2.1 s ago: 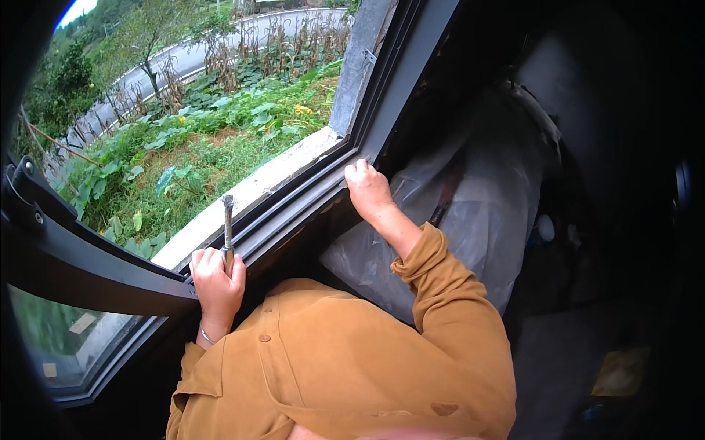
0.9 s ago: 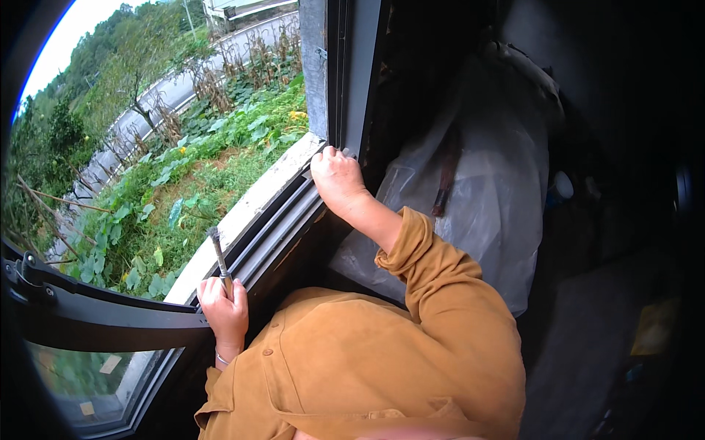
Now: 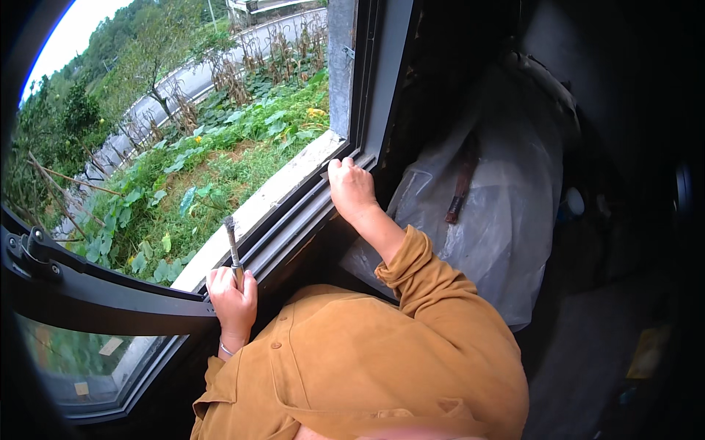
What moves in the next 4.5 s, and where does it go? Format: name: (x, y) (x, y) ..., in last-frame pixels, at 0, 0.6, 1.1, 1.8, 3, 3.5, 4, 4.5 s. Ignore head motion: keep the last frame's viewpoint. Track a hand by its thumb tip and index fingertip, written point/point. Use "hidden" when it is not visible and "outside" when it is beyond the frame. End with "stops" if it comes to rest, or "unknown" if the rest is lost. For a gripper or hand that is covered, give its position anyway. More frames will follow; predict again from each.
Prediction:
thin metal scraper: (343, 168) (345, 163) (345, 165) (308, 169) (349, 163) (316, 163) (335, 165) (352, 160)
right hand: (337, 174)/(338, 172) (341, 167)/(342, 166) (341, 170)/(342, 168) (301, 175)/(302, 172) (342, 168)/(343, 168) (310, 166)/(311, 164) (328, 172)/(329, 168) (344, 164)/(345, 164)

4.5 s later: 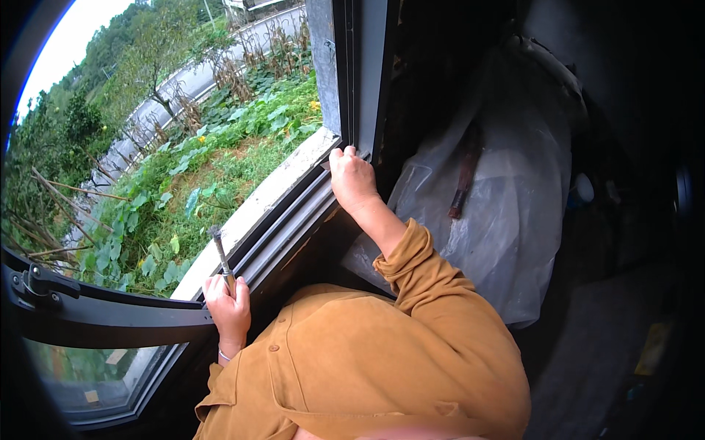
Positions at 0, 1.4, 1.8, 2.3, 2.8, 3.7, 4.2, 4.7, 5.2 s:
thin metal scraper: (346, 157) (329, 167) (303, 168) (331, 161) (338, 159) (293, 166) (342, 162) (340, 161) (314, 168)
right hand: (337, 163)/(338, 163) (322, 174)/(323, 169) (296, 173)/(294, 169) (330, 167)/(331, 165) (333, 167)/(336, 162) (288, 172)/(286, 168) (335, 166)/(336, 166) (335, 166)/(336, 166) (310, 172)/(310, 169)

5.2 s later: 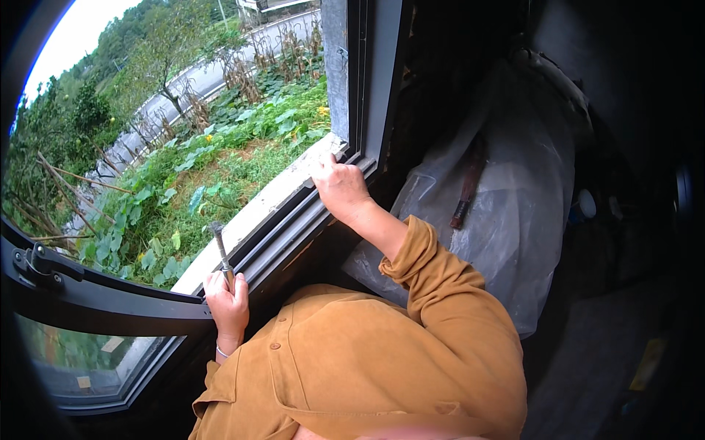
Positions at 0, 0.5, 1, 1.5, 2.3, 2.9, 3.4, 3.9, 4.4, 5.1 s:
thin metal scraper: (323, 172) (334, 168) (347, 161) (345, 163) (337, 171) (348, 169) (304, 168) (339, 166) (345, 163) (301, 165)
right hand: (318, 175)/(319, 172) (329, 176)/(331, 172) (342, 170)/(344, 165) (339, 173)/(340, 166) (339, 177)/(340, 174) (345, 174)/(347, 168) (304, 173)/(305, 168) (338, 173)/(339, 172) (343, 171)/(345, 166) (298, 172)/(299, 166)

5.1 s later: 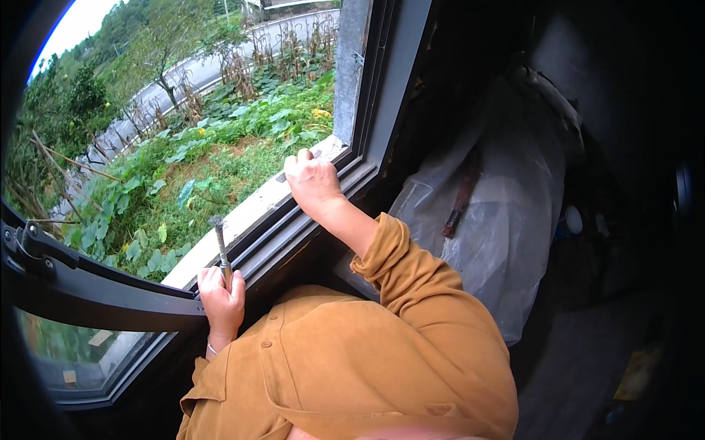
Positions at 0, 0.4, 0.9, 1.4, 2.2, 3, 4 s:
thin metal scraper: (300, 166) (332, 180) (343, 170) (342, 173) (335, 179) (337, 163) (333, 160)
right hand: (296, 173)/(298, 166) (334, 183)/(335, 180) (342, 173)/(343, 171) (339, 178)/(340, 175) (338, 185)/(330, 176) (340, 172)/(340, 165) (332, 168)/(334, 162)

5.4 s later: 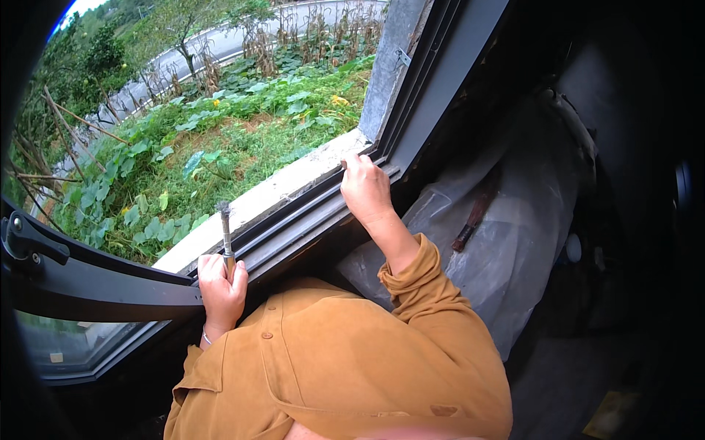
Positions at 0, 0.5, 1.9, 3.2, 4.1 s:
small metal-handled brush: (228, 254) (228, 254) (228, 253) (196, 325) (113, 402)
thin metal scraper: (348, 164) (359, 156) (330, 177) hidden hidden
dark-framed sliding window sash: (75, 315) (75, 315) (75, 315) (33, 271) (101, 108)
left hand: (239, 264)/(231, 277) (239, 262)/(230, 276) (238, 262)/(230, 276) (208, 334)/(198, 343) (115, 395)/(121, 387)
right hand: (349, 169)/(346, 162) (360, 162)/(358, 158) (331, 178)/(332, 172) (163, 302)/(141, 258) (318, 161)/(318, 138)

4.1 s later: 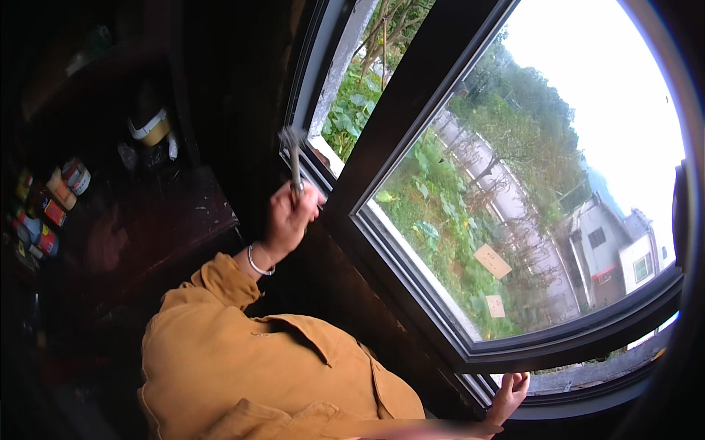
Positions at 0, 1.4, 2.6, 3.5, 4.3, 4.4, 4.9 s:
small metal-handled brush: (296, 183) (463, 220) (339, 288) (312, 158) (317, 146) hidden hidden
thin metal scraper: hidden hidden hidden (415, 338) (403, 278) (400, 274) (411, 261)
dark-framed sliding window sash: (529, 192) (539, 332) (549, 324) stops
left hand: (314, 196)/(318, 204) (477, 214)/(478, 225) (343, 273)/(363, 299) (320, 170)/(324, 172) (320, 147)/(321, 140) stops
right hand: (511, 372)/(520, 365) (428, 419)/(426, 415) (422, 377)/(416, 374) (418, 347)/(425, 340) (391, 273)/(396, 277) (387, 270)/(393, 274) (410, 251)/(412, 259)

